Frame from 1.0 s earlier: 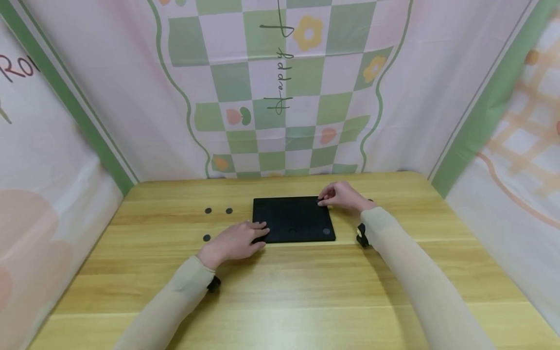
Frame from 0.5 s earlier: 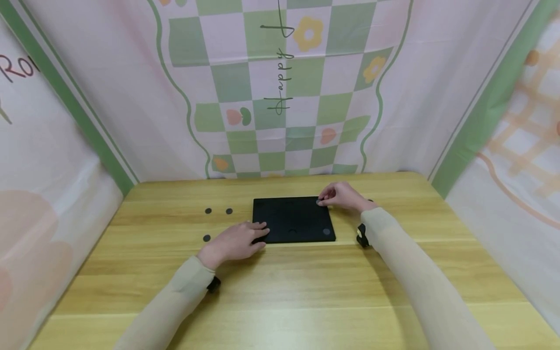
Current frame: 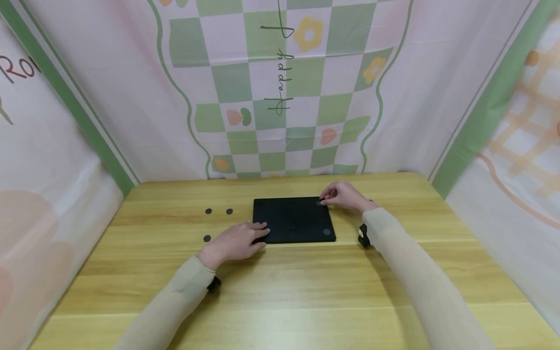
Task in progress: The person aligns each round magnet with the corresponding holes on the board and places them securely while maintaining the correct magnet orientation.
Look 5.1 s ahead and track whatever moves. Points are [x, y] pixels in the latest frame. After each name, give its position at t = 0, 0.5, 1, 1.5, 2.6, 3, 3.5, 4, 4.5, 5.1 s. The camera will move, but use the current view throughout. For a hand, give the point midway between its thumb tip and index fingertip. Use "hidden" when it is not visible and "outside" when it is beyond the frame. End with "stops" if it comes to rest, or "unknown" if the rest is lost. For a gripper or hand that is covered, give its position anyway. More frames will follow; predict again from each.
right hand: [332, 201] [337, 201] [345, 200] [355, 201] [371, 198] [377, 199] [382, 201] stops

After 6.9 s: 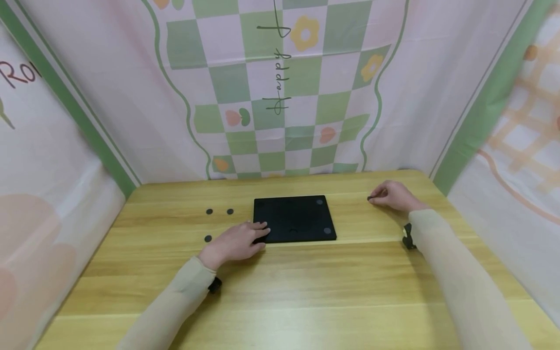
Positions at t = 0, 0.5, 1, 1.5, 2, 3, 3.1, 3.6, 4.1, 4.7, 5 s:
round dark magnet: [369, 197] [367, 198] [361, 197] [356, 196] [347, 194] [329, 193] [328, 193] [320, 193] [315, 193] [308, 193] [303, 193]
right hand: [382, 200] [380, 200] [374, 199] [367, 198] [359, 197] [342, 195] [340, 195] [333, 194] [327, 194] [319, 194] [315, 194]

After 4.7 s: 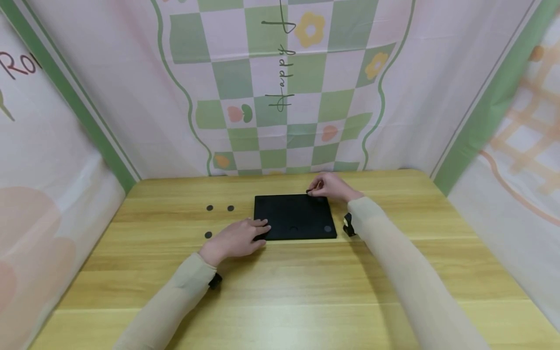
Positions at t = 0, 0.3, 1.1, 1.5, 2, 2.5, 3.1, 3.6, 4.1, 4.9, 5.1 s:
round dark magnet: [309, 192] [305, 191] [296, 194] [293, 195] [291, 198] stops
right hand: [321, 192] [317, 193] [308, 195] [305, 195] [302, 198] [303, 199] [302, 200] [302, 201] [302, 200] [304, 196] [306, 196]

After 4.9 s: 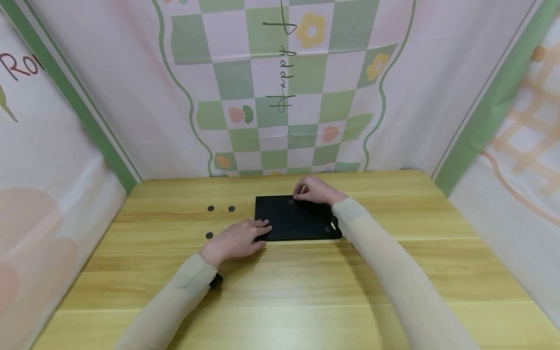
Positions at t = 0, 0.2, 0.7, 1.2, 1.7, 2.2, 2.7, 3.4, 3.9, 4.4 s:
right hand: [305, 197] [306, 196] [311, 196] [315, 198] [318, 202] [321, 207] [323, 211] [325, 219] [327, 223] [329, 229]

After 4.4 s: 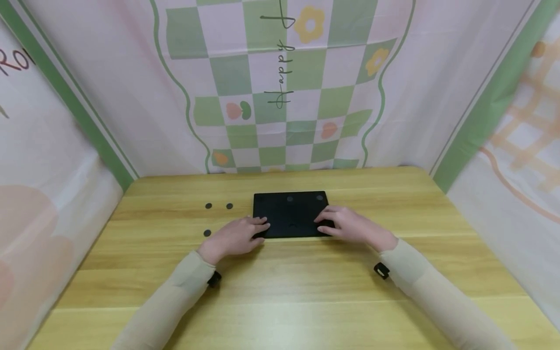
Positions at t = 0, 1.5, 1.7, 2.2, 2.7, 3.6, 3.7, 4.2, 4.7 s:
left hand: [279, 233] [278, 233] [279, 233] [277, 233] [269, 230] [246, 225] [244, 225] [233, 225] [229, 228]

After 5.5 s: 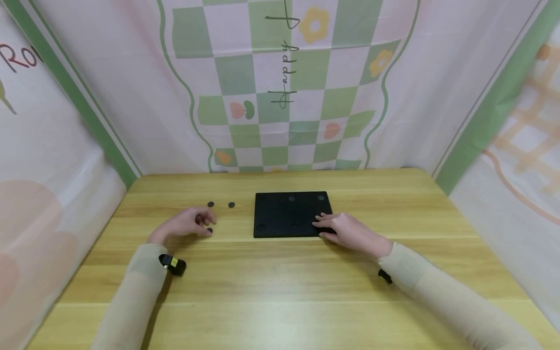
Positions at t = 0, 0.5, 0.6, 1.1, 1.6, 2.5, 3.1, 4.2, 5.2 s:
round dark magnet: [210, 230] [209, 230] [210, 230] [210, 229] [210, 230] [222, 224] [232, 219] [251, 216] [270, 216]
left hand: [226, 229] [224, 230] [223, 230] [222, 231] [222, 231] [233, 225] [244, 220] [264, 217] [283, 218]

